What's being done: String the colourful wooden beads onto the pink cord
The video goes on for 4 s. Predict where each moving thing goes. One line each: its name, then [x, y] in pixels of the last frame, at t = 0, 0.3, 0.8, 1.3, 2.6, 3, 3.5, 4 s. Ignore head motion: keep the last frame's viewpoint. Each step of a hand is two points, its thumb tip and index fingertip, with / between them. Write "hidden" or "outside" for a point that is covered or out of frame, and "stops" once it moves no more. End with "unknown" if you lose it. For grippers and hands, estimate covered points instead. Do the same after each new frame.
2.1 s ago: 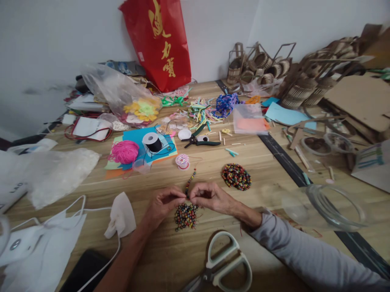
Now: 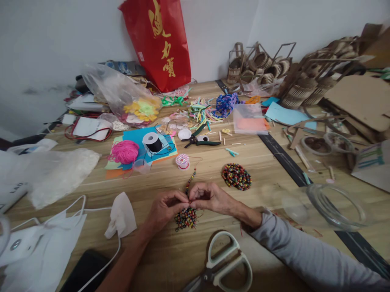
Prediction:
pink cord strung with colourful wooden beads: [189, 183] [189, 183] [194, 189] [192, 190] [195, 195] [190, 193] [185, 194] [187, 197]
left hand: [191, 205]/[188, 206] [190, 200]/[188, 203] [192, 182]/[195, 180] [196, 170]/[196, 169] [200, 184]/[197, 186] [193, 186]/[191, 189] [187, 175]/[186, 180] [193, 183]/[193, 184]
right hand: [190, 207]/[193, 204] [191, 206]/[192, 203] [199, 192]/[198, 193] [199, 205]/[199, 204] [202, 180]/[202, 181] [204, 176]/[205, 176] [195, 187]/[196, 188] [195, 187]/[192, 178]

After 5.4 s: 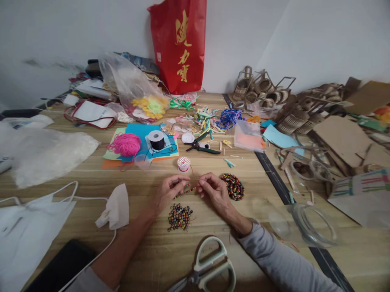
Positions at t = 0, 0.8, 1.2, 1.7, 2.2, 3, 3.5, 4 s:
pink cord strung with colourful wooden beads: [185, 191] [186, 193] [188, 196] [190, 195] [188, 193] [190, 188] [192, 192] [193, 196]
left hand: [189, 182]/[190, 182] [188, 183]/[186, 187] [189, 185]/[189, 189] [194, 189]/[195, 189] [191, 183]/[192, 185] [191, 182]/[194, 184] [195, 188]/[193, 188] [197, 189]/[194, 191]
right hand: [200, 181]/[200, 183] [198, 184]/[197, 181] [194, 190]/[191, 180] [195, 187]/[194, 190] [200, 182]/[200, 184] [199, 184]/[199, 186] stops

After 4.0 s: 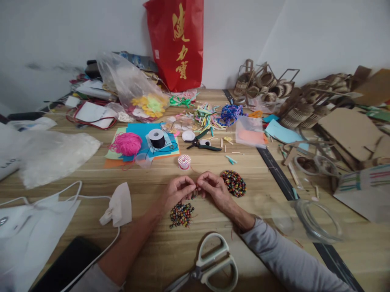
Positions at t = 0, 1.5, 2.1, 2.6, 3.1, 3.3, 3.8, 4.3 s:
left hand: [198, 186]/[195, 188] [192, 179]/[188, 185] [195, 182]/[190, 187] [195, 185]/[191, 191] [192, 183]/[189, 189] stops
right hand: [198, 182]/[198, 185] [194, 185]/[195, 189] [200, 187]/[198, 179] [197, 187]/[187, 185] [194, 190]/[192, 188] [194, 190]/[191, 189] [195, 189]/[193, 191] [196, 191]/[194, 191]

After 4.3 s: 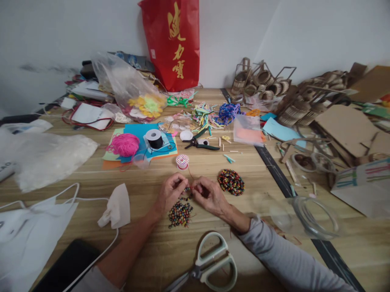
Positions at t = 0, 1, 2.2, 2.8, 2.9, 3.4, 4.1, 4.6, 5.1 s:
left hand: [189, 181]/[187, 187] [190, 183]/[187, 189] [191, 189]/[196, 186] [194, 192]/[193, 194] [195, 192]/[193, 193] [194, 191]/[193, 187] [192, 189]/[197, 191] [193, 190]/[197, 190] [196, 191]/[197, 191]

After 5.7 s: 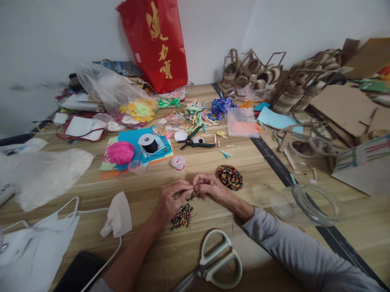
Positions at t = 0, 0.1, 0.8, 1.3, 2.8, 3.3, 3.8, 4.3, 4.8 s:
left hand: [192, 190]/[195, 192] [191, 189]/[194, 191] [184, 183]/[186, 189] [185, 183]/[184, 191] [190, 191]/[189, 192] [188, 189]/[187, 189] [189, 186]/[185, 188] [191, 191]/[185, 190] [188, 189]/[188, 191]
right hand: [194, 189]/[195, 189] [194, 189]/[195, 189] [190, 189]/[191, 187] [189, 188]/[192, 189] [192, 190]/[189, 192] [192, 188]/[187, 186] [193, 189]/[190, 193] [192, 188]/[189, 189] [190, 186]/[188, 188]

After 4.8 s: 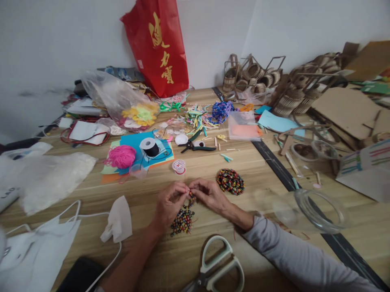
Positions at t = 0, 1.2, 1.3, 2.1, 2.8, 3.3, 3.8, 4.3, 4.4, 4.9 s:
left hand: [189, 193]/[188, 195] [188, 192]/[188, 196] [188, 192]/[188, 196] [186, 190]/[184, 192] [190, 195]/[190, 197] [190, 194]/[191, 197] [188, 199]/[193, 198] [188, 204]/[196, 202] [188, 203]/[196, 201] [187, 195]/[190, 196]
right hand: [190, 191]/[189, 192] [191, 189]/[188, 187] [191, 191]/[188, 188] [194, 185]/[195, 191] [192, 198]/[188, 199] [192, 195]/[192, 199] [192, 193]/[193, 199] [190, 192]/[192, 199] [190, 192]/[192, 198] [191, 193]/[191, 190]

